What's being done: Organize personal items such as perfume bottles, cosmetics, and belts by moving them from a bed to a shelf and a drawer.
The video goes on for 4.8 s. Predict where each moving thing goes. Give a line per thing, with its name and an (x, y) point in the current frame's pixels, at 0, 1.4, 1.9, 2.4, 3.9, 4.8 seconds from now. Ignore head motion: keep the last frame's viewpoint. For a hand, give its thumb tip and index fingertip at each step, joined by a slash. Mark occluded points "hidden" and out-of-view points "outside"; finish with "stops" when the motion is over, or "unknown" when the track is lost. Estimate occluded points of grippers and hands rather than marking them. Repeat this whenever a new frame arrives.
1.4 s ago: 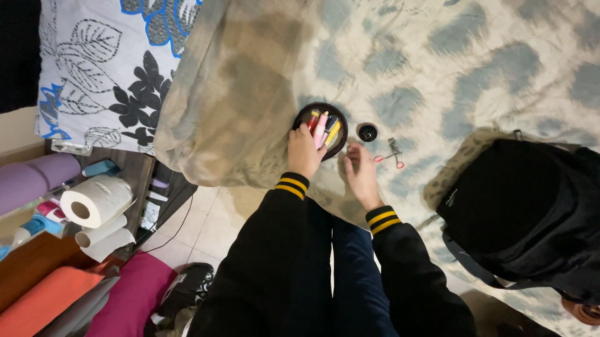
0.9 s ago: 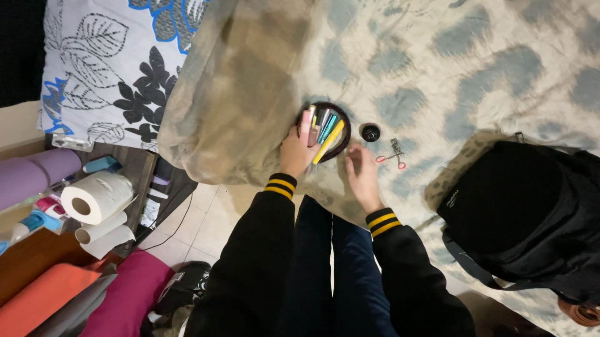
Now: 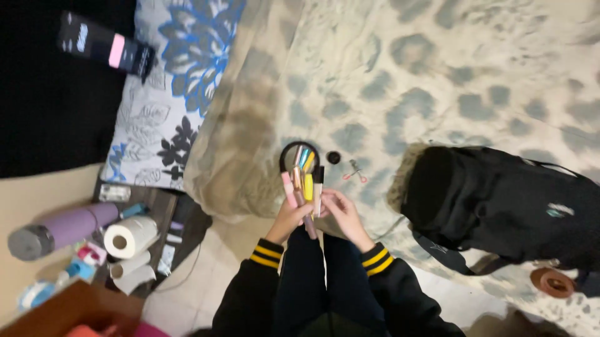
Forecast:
beige concealer tube with black cap: (318, 190) outside outside outside outside outside
thick lemon-yellow mascara: (308, 186) outside outside outside outside outside
shiny copper-gold makeup tube: (297, 180) outside outside outside outside outside
metallic rose-pink mascara: (305, 214) outside outside outside outside outside
light pink makeup tube: (289, 189) outside outside outside outside outside
left hand: (311, 205)/(306, 184) outside outside outside outside outside
right hand: (325, 199)/(320, 193) outside outside outside outside outside

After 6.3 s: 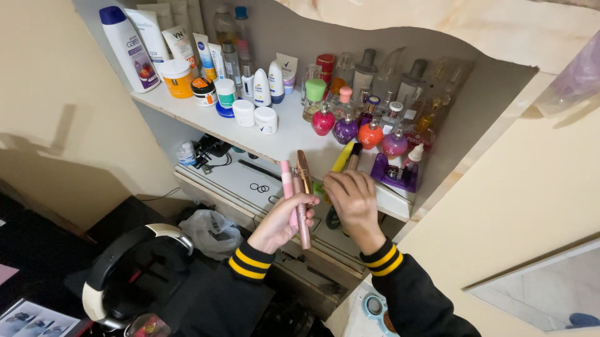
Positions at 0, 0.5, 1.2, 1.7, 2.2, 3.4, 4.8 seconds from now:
shiny copper-gold makeup tube: (305, 174) (312, 174) (326, 162) (332, 158) stops
metallic rose-pink mascara: (302, 215) (300, 213) (290, 211) (284, 199) (290, 189) (324, 152) (324, 159)
red lip gloss tube: hidden hidden hidden hidden hidden (289, 173) (315, 155)
light pink makeup tube: (289, 191) (291, 189) (284, 188) (273, 182) (278, 178) (272, 175) (291, 147)
left hand: (311, 196)/(312, 195) (312, 196)/(314, 193) (295, 185)/(304, 192) (282, 174)/(291, 183) (287, 168)/(297, 172) (287, 172)/(296, 168) (293, 157)/(290, 142)
right hand: (327, 190)/(327, 178) (330, 189)/(335, 174) (324, 191)/(314, 178) (323, 185)/(320, 173) (298, 228)/(283, 218) (305, 181)/(312, 163) (304, 179)/(309, 166)

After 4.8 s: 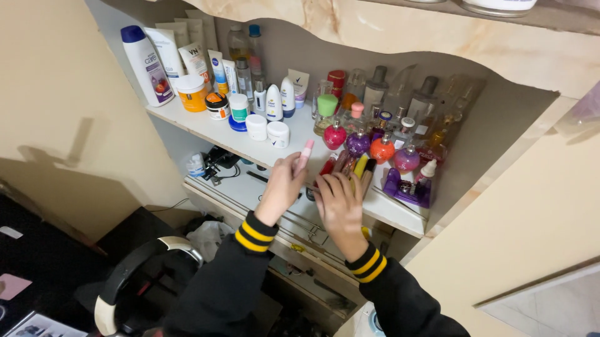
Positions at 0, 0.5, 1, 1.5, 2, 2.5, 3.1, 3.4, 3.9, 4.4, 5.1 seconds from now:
light pink makeup tube: (303, 159) (319, 160) (315, 166) (318, 165) (318, 166) (319, 168) (319, 168) hidden hidden hidden hidden
left hand: (305, 169)/(301, 154) (318, 163)/(313, 159) (311, 197)/(317, 158) (312, 194)/(314, 158) (309, 197)/(312, 162) (298, 204)/(294, 183) outside outside outside outside unknown
right hand: (315, 191)/(321, 178) (336, 202)/(341, 194) (349, 205)/(357, 192) (351, 207)/(359, 194) (352, 212)/(363, 198) (337, 254)/(338, 247) (327, 336)/(322, 332) outside outside outside unknown

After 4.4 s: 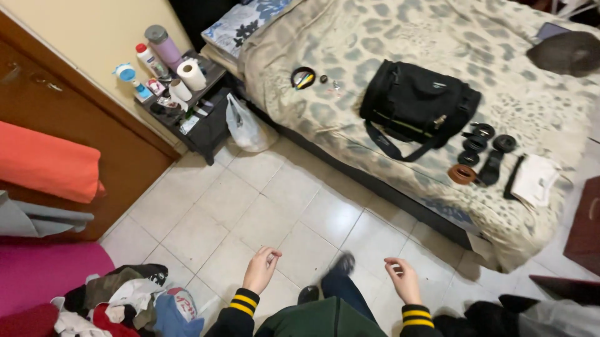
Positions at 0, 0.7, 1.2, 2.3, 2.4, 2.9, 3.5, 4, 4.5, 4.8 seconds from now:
metallic teal mascara: hidden (307, 85) (307, 85) (307, 85) (308, 85) (299, 76) (297, 69) (299, 70) (298, 58) (305, 44)
slim golden-yellow mascara: (306, 81) (306, 81) (306, 81) (306, 81) (311, 80) (295, 67) (294, 60) (295, 61) (295, 48) (302, 33)
eyelash curler with pink handles: (334, 87) (334, 87) (334, 87) (334, 87) (334, 87) (334, 87) (337, 93) (326, 70) (331, 63) (349, 54)
small round black jar: (323, 79) (323, 79) (323, 79) (323, 79) (323, 79) (323, 79) (323, 79) (325, 77) (328, 70) (345, 62)
left hand: (277, 257)/(279, 255) (274, 148)/(274, 145) (285, 93)/(286, 91) (310, 94)/(302, 87) (309, 92)/(302, 87) (301, 77)/(301, 82) (298, 70)/(298, 74) (300, 72)/(300, 76) (300, 60)/(300, 64) (307, 46)/(306, 51)
right hand: (386, 264)/(385, 260) (358, 132)/(358, 133) (340, 97)/(339, 97) (335, 91)/(335, 91) (335, 90)/(335, 90) (340, 89)/(341, 89) (335, 95)/(339, 96) (323, 74)/(326, 66) (325, 65)/(331, 62) (343, 57)/(350, 53)

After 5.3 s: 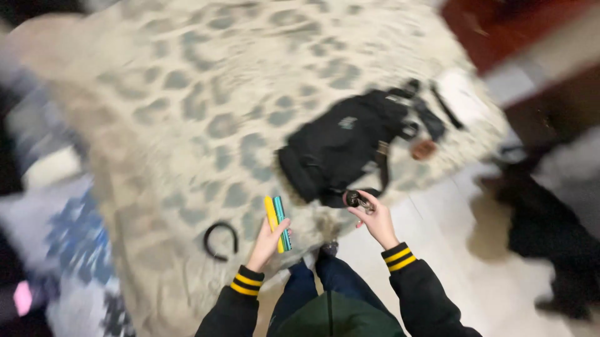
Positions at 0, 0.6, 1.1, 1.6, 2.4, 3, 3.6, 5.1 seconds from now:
metallic teal mascara: (282, 223) (513, 258) outside outside outside outside outside outside
slim golden-yellow mascara: (274, 224) (507, 250) outside outside outside outside outside outside
eyelash curler with pink handles: (364, 207) outside outside outside outside outside outside outside
small round black jar: (352, 198) (585, 322) outside outside outside outside outside outside
left hand: (286, 222)/(283, 217) (529, 262)/(516, 258) outside outside outside outside outside outside
right hand: (350, 210)/(356, 192) (591, 333)/outside outside outside outside outside outside outside

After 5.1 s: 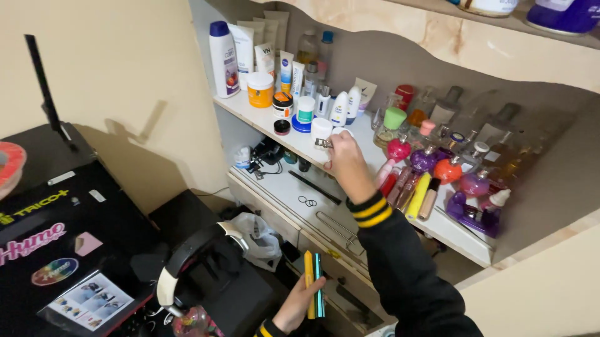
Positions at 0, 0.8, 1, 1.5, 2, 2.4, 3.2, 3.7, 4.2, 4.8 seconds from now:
metallic teal mascara: (319, 285) (305, 288) (305, 290) (303, 288) (315, 242) (342, 223) (399, 163) (398, 164) stops
slim metallic mauve makeup tube: hidden hidden hidden hidden hidden (328, 233) (340, 233) (336, 214) (339, 184) (371, 161)
slim golden-yellow mascara: (309, 285) (298, 289) (297, 290) (296, 289) (301, 246) (319, 234) (333, 233) (325, 217) (321, 194) (318, 194)
left hand: (322, 279)/(322, 275) (310, 282)/(310, 280) (310, 282)/(310, 280) (307, 282)/(309, 279) (310, 238)/(319, 240) (329, 223)/(341, 222) (343, 228)/(353, 221) (338, 208)/(343, 199) (333, 182)/(339, 181) (327, 184)/(332, 183)
right hand: (329, 151)/(328, 145) (325, 149)/(325, 142) (323, 150)/(325, 143) (314, 167)/(322, 163) (322, 282)/(320, 266) (354, 266)/(342, 252) (373, 187)/(369, 169) (367, 190)/(369, 182) (349, 224)/(342, 213) (358, 187)/(360, 176)

